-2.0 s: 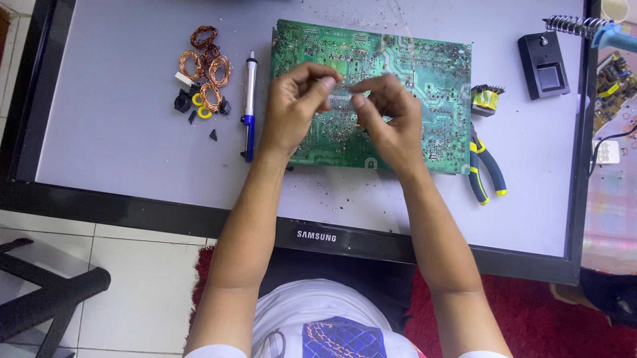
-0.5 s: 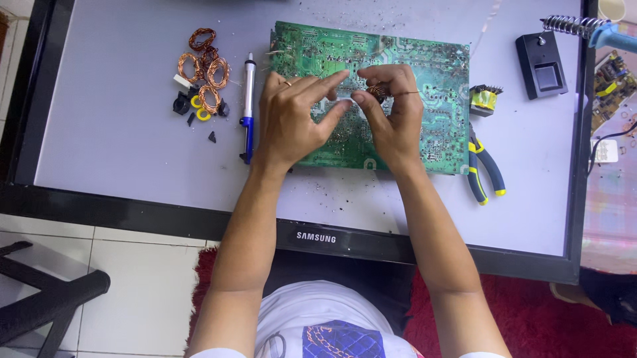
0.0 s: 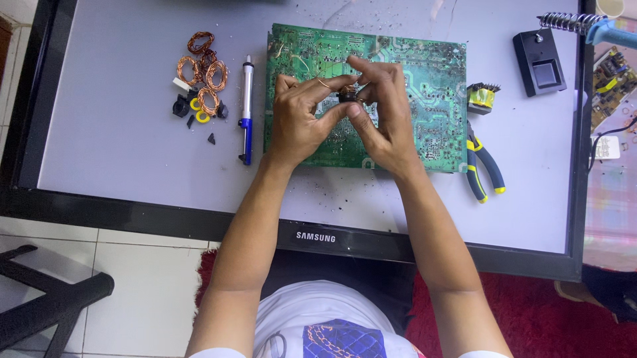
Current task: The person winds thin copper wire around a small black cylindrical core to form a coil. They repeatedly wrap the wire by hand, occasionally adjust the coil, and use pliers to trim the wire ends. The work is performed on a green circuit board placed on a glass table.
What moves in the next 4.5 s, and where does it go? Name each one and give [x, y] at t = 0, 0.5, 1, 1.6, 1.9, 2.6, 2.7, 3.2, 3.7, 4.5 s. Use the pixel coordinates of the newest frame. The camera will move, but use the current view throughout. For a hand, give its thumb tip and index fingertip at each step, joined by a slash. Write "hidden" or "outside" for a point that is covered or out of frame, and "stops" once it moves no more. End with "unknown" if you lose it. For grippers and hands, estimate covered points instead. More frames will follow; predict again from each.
small black core with copper winding: [347, 94] [338, 87] [337, 87] [336, 87] [339, 90] [326, 80] [325, 81] [310, 69] [330, 78] [318, 75]
left hand: [359, 106]/[357, 79] [348, 100]/[344, 76] [346, 100]/[341, 76] [346, 100]/[339, 74] [350, 105]/[344, 81] [337, 95]/[331, 67] [336, 94]/[332, 67] [320, 79]/[313, 58] [340, 88]/[334, 68] [331, 83]/[329, 61]
right hand: [353, 105]/[351, 61] [353, 92]/[355, 88] [356, 91]/[355, 93] [347, 99]/[351, 94] [356, 92]/[354, 91] [371, 77]/[363, 79] [369, 77]/[370, 84] [454, 69]/[451, 76] [349, 93]/[351, 85] [390, 102]/[383, 104]

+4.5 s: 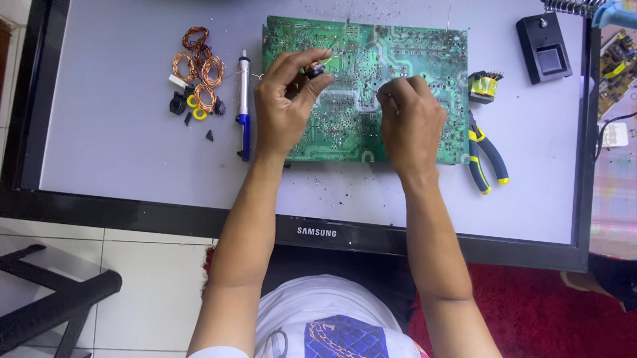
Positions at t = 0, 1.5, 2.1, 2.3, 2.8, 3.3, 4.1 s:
small black core with copper winding: [315, 70] [325, 82] [325, 86] [326, 88] [323, 93] [322, 94] hidden
yellow and dark blue cutting pliers: [483, 150] [512, 143] [379, 141] [362, 136] [354, 131] [359, 128] [360, 130]
left hand: [328, 77]/[325, 54] [341, 92]/[326, 73] [341, 97]/[329, 80] [338, 98]/[329, 80] [335, 104]/[327, 64] [334, 103]/[344, 60] [341, 106]/[365, 86]
right hand: [389, 95]/[382, 98] [502, 148]/[511, 148] [372, 151]/[383, 149] [357, 150]/[367, 146] [359, 144]/[374, 145] [359, 147]/[362, 119] [365, 150]/[368, 128]

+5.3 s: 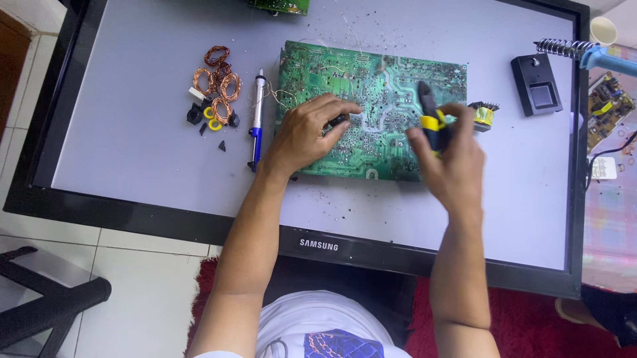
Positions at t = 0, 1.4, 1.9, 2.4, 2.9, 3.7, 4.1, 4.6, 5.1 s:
small black core with copper winding: [338, 120] [338, 122] [341, 124] hidden hidden hidden [333, 108] [339, 110] [348, 117]
yellow and dark blue cutting pliers: [433, 124] [477, 165] [489, 176] stops
long loose strand of copper wire: hidden [367, 7] [367, 7] [356, 33] [456, 28] [415, 9] [424, 4] [484, 6] [375, 42]
left hand: [349, 124]/[360, 109] [346, 125]/[361, 114] [348, 128]/[364, 115] [357, 129]/[362, 131] [353, 124]/[360, 118] [339, 103]/[344, 86] [349, 113]/[339, 101] [356, 118]/[346, 103] [360, 123]/[360, 110]
right hand: [410, 131]/[443, 111] [472, 158]/[476, 147] [436, 119]/[434, 118] [366, 79]/[367, 75] [393, 62]/[389, 53] [436, 69]/[426, 65] [468, 60]/[454, 57] [456, 65]/[448, 59] [433, 80]/[429, 67]

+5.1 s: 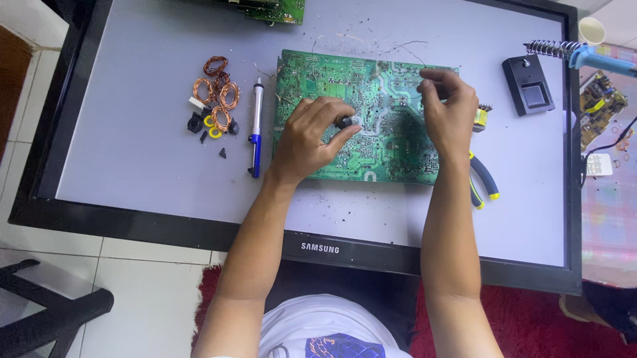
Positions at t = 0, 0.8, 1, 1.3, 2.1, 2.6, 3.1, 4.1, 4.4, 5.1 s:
left hand: [356, 127]/[356, 114] [356, 127]/[356, 108] [356, 124]/[352, 100] [354, 123]/[350, 99] [356, 125]/[348, 105] [354, 127]/[353, 104] [354, 120]/[354, 96] [354, 122]/[363, 103] [351, 120]/[356, 106] [347, 120]/[351, 91]
right hand: [427, 83]/[422, 71] [411, 77]/[406, 59] [380, 95]/[375, 92] [363, 119]/[362, 110] [355, 118]/[355, 109] [360, 119]/[359, 114] [373, 113]/[375, 106] [358, 119]/[361, 119] [358, 115]/[355, 116] [355, 113]/[350, 108]

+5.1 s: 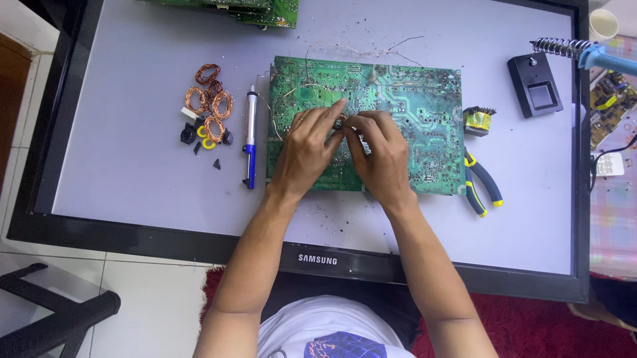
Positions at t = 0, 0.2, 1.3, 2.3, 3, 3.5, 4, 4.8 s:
small black core with copper winding: [338, 123] [338, 123] hidden [341, 124] [344, 139] [339, 134] [341, 127] [344, 128]
left hand: [343, 130]/[345, 101] [342, 131]/[346, 110] [340, 134]/[347, 114] [341, 132]/[353, 106] [351, 144]/[361, 116] [342, 142]/[348, 125] [348, 143]/[345, 130] [347, 138]/[346, 102]
right hand: [349, 124]/[344, 120] [346, 124]/[341, 120] [353, 130]/[345, 129] [352, 124]/[345, 120] [350, 133]/[346, 129] [351, 136]/[351, 128] [352, 134]/[353, 130] [358, 133]/[357, 131]

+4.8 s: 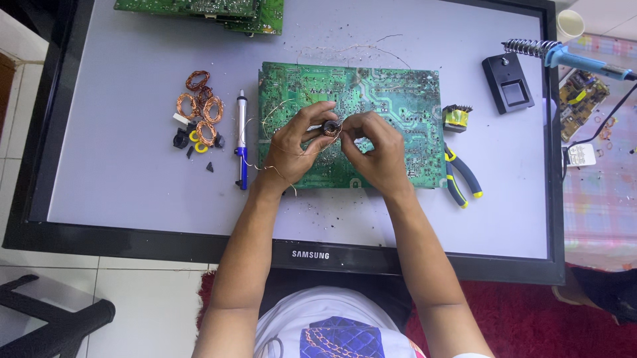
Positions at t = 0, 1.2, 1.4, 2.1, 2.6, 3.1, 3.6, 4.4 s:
small black core with copper winding: [330, 127] [330, 133] [330, 134] [335, 132] [319, 121] [328, 130] [333, 128] [332, 134]
left hand: [333, 137]/[332, 103] [336, 143]/[336, 110] [336, 144]/[337, 111] [340, 140]/[343, 111] [330, 131]/[327, 106] [338, 137]/[341, 116] [338, 133]/[338, 120] [341, 141]/[337, 110]

